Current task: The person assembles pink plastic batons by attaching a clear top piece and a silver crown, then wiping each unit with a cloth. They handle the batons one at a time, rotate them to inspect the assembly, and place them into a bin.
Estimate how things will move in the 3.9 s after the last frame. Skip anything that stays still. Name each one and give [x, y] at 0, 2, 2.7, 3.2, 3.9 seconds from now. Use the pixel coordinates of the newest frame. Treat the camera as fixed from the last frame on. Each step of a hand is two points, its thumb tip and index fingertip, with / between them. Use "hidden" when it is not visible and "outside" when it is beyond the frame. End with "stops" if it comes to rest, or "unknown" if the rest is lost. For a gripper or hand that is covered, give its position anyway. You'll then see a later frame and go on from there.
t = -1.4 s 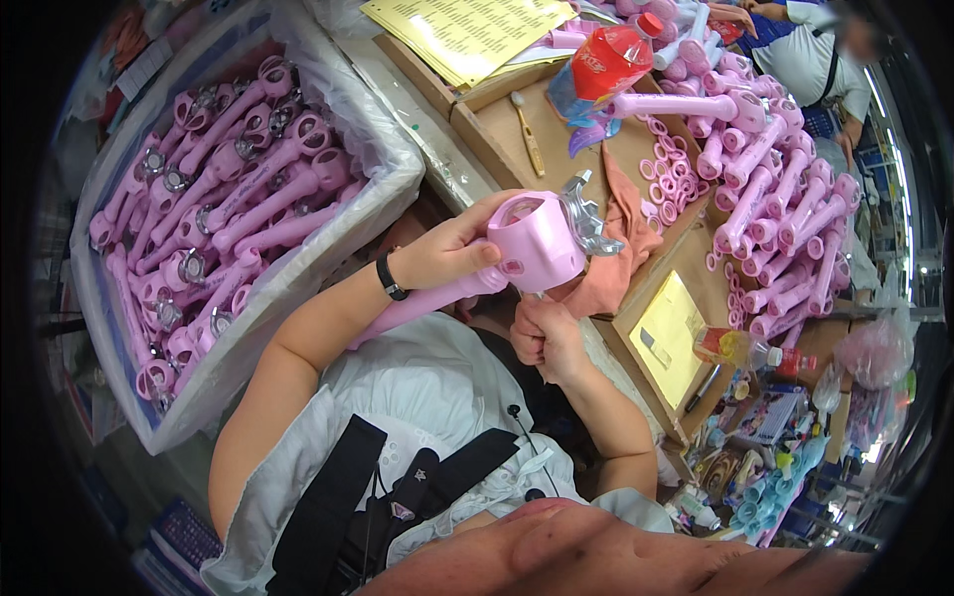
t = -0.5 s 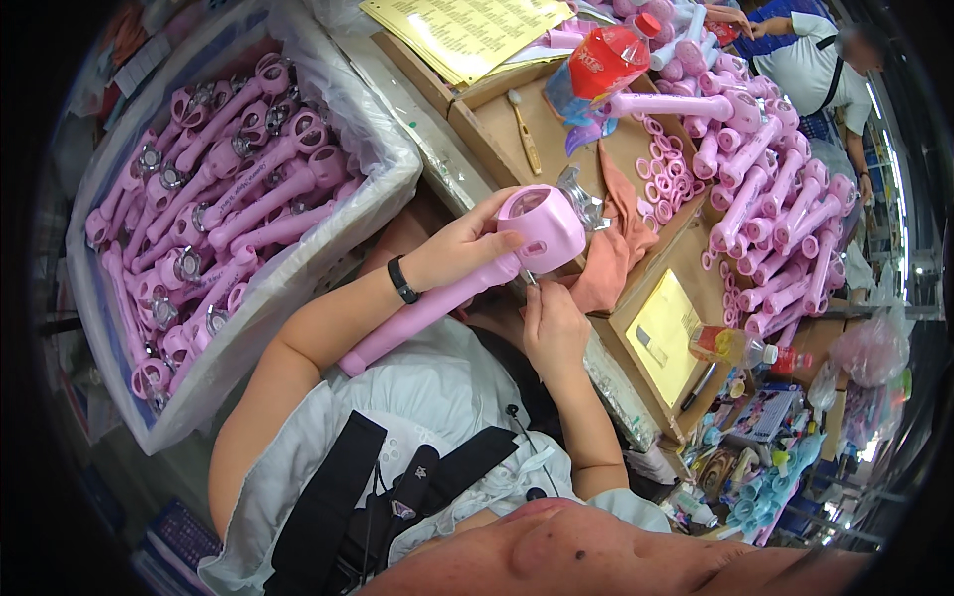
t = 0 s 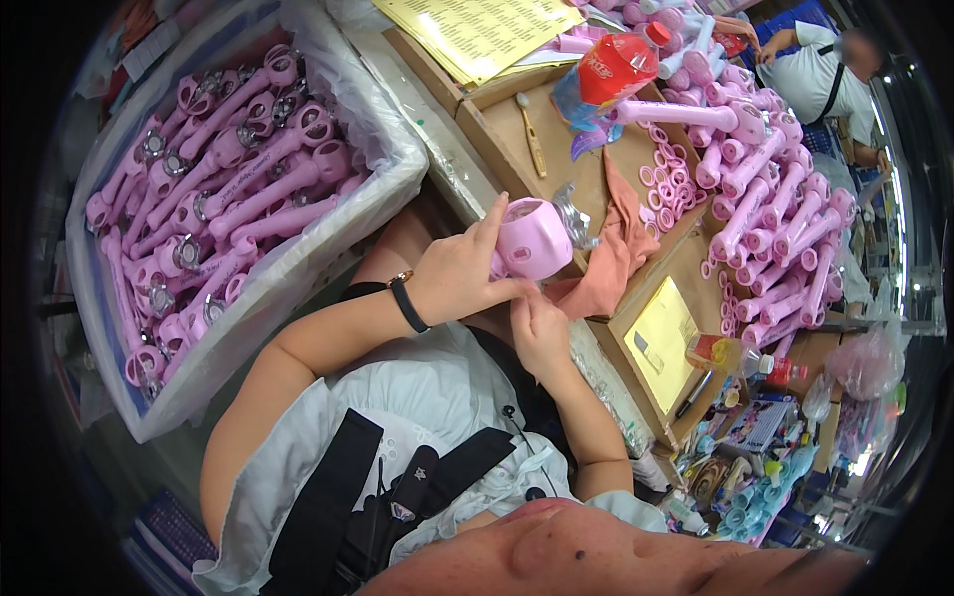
pink wand with silver crown: [499, 259] [501, 209] [497, 217] [502, 210] [490, 201]
left hand: [528, 287]/[503, 196] [482, 183]/[523, 169] [514, 233]/[513, 209] [524, 230]/[511, 186] [466, 136]/[505, 136]
right hand: [518, 295]/[518, 304] [455, 325]/[491, 323] [456, 324]/[492, 321] [459, 324]/[493, 324] [512, 297]/[503, 301]

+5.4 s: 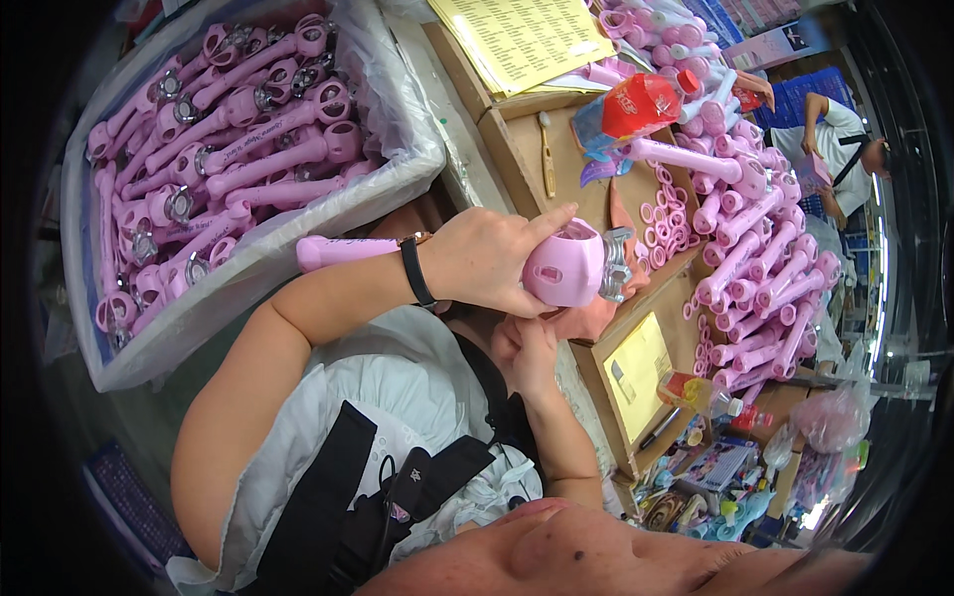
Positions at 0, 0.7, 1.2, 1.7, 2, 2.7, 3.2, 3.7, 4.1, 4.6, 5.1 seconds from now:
pink wand with silver crown: [492, 261] [521, 266] [524, 202] [522, 240] [526, 240] [516, 240] [510, 238] [486, 231] [496, 224] [484, 226] [506, 243]
small white pointed tool: hidden hidden [518, 293] [526, 333] [526, 333] [508, 331] [502, 338] [492, 336] [488, 338] [476, 337] hidden
left hand: [537, 305]/[567, 205] [539, 314]/[575, 201] [549, 162]/[523, 115] [541, 177]/[531, 130] [524, 161]/[527, 123] [532, 257]/[540, 212] [527, 242]/[548, 213] [441, 165]/[528, 174] [451, 144]/[473, 136] [480, 169]/[462, 120] [453, 166]/[532, 187]
right hand: [521, 306]/[516, 338] [544, 315]/[543, 351] [475, 316]/[512, 319] [470, 337]/[507, 334] [472, 346]/[509, 336] [450, 323]/[494, 328] [444, 330]/[484, 334] [437, 338]/[478, 335] [457, 331]/[486, 329] [463, 336]/[482, 307] [496, 359]/[507, 347]

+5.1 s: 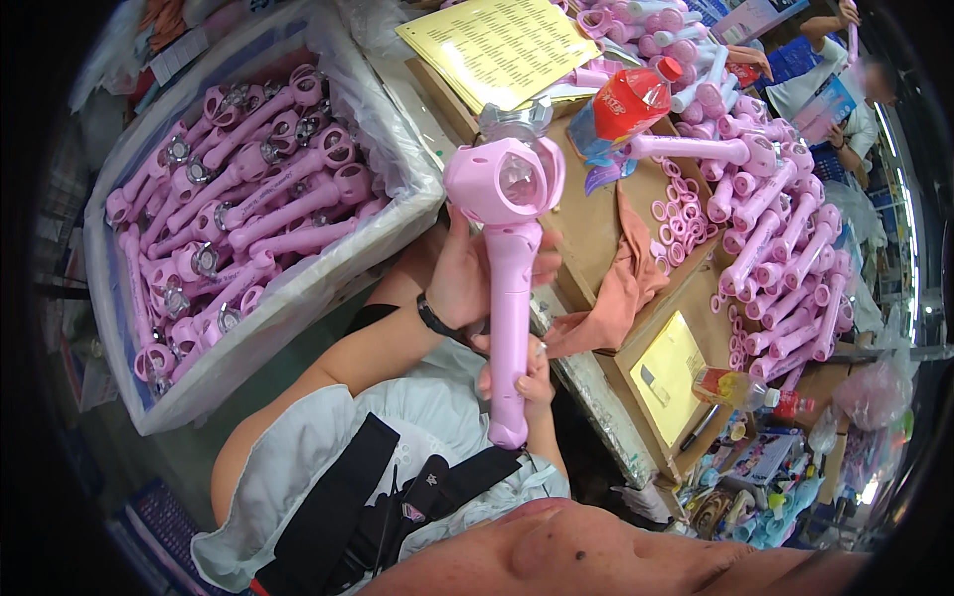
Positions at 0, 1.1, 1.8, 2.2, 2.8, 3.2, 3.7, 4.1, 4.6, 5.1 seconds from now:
pink wand with silver crown: [511, 265] [502, 244] [541, 265] [524, 257] [514, 296] [517, 298] [516, 299] [526, 303] stops
flat metal blade with taped grip: [653, 386] [653, 386] [653, 386] [665, 364] [666, 343] [618, 305] [637, 296] [638, 304] [648, 299] [658, 294]
left hand: [446, 199]/[529, 206] [459, 185]/[533, 216] [559, 209]/[568, 255] [566, 217]/[565, 227] [544, 238]/[563, 286] [548, 243]/[569, 292] [532, 252]/[548, 283] [537, 252]/[569, 288] stops
right hand: [516, 378]/[528, 365] [462, 359]/[486, 319] [665, 404]/[676, 389] [662, 384]/[669, 374] [658, 352]/[664, 346] [620, 318]/[630, 305] [622, 311]/[634, 301] [620, 316]/[640, 308] [616, 311]/[630, 309] [630, 308]/[648, 305]

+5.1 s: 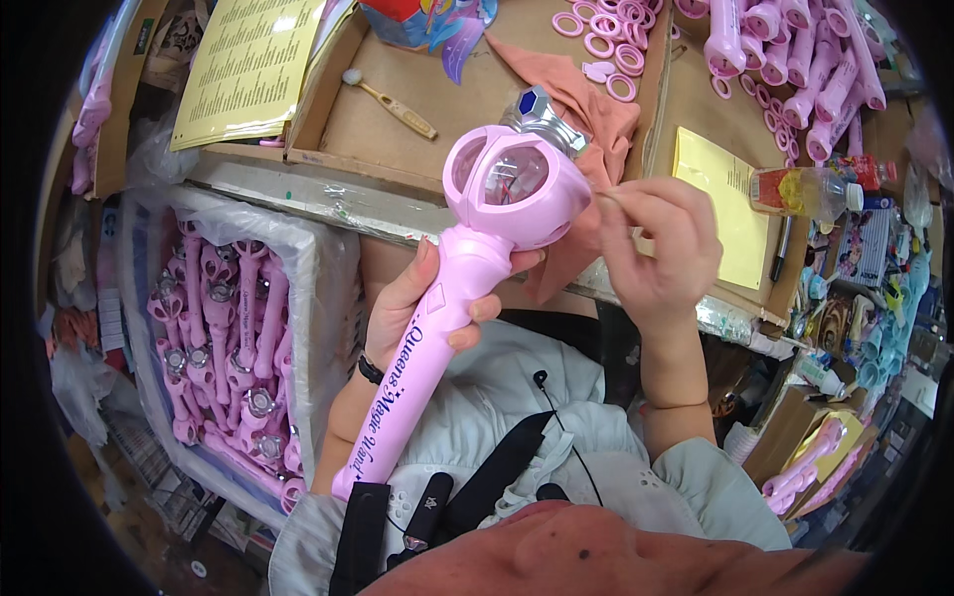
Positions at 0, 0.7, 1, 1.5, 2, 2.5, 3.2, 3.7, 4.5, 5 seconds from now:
flat metal blade with taped grip: [599, 195] [594, 188] [550, 240] [541, 230] [549, 230] [561, 228] [560, 231] [568, 223] [577, 243] [566, 242]
right hand: [584, 216]/[603, 207] [580, 207]/[601, 200] [571, 225]/[586, 220] [567, 230]/[581, 221] [570, 229]/[585, 221] [575, 227]/[592, 217] [576, 243]/[588, 226] [573, 238]/[588, 224] [584, 245]/[600, 241] [581, 241]/[598, 236]

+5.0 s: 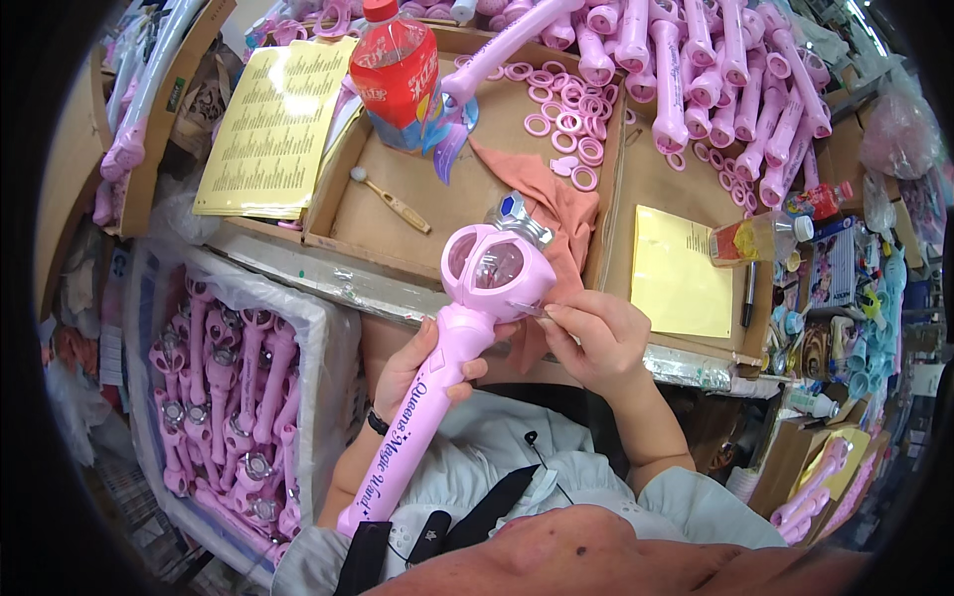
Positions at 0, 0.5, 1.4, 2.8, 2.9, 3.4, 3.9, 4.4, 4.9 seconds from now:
flat metal blade with taped grip: [535, 310] [519, 310] [604, 218] [531, 291] [549, 265] [550, 276] [555, 268] [532, 288] [526, 298]
right hand: [551, 312]/[564, 305] [532, 312]/[542, 306] [603, 235]/[593, 223] [563, 298]/[554, 276] [564, 297]/[557, 274] [564, 294]/[554, 271] [579, 279]/[576, 259] [560, 296]/[550, 276] [558, 310]/[550, 284]

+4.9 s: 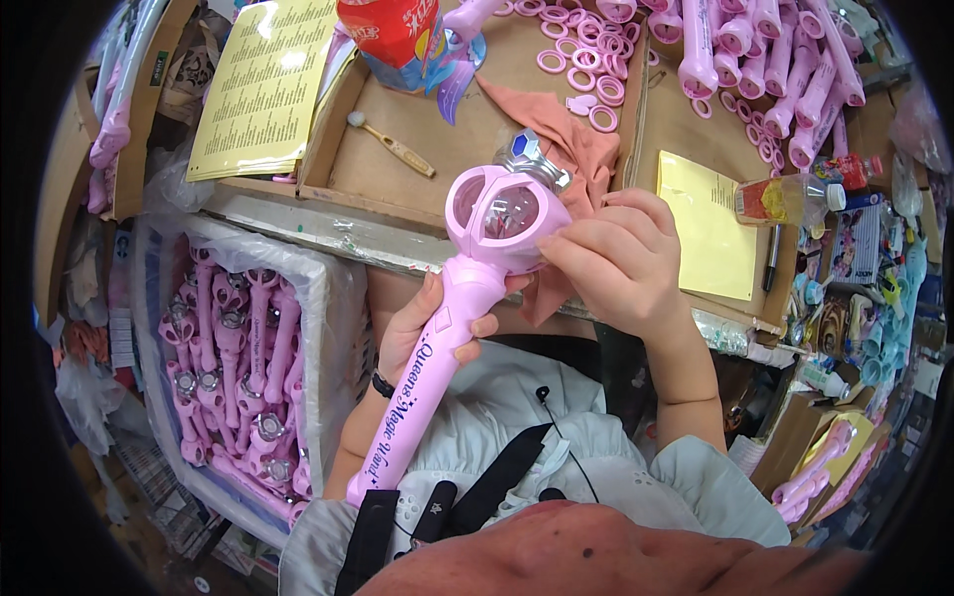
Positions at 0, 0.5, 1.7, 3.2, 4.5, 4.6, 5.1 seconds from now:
pink wand with silver crown: [458, 311] [458, 312] [461, 313] [460, 309] [423, 343] [413, 345] [411, 304]
flat metal blade with taped grip: [538, 252] [690, 188] [671, 252] stops
salmon orange cloth: [578, 167] [578, 167] [594, 190] [579, 178] [570, 209] stops
left hand: [422, 265]/[485, 251] [428, 267]/[491, 255] [429, 270]/[482, 271] [478, 329]/[443, 224] [439, 349]/[421, 265] [405, 351]/[441, 295] [440, 318]/[388, 248]
right hand: [574, 264]/[566, 236] [683, 199]/[688, 189] [500, 231]/[495, 222] [563, 218]/[571, 206] [464, 343]/[506, 233] [460, 342]/[497, 242] [455, 334]/[485, 230]

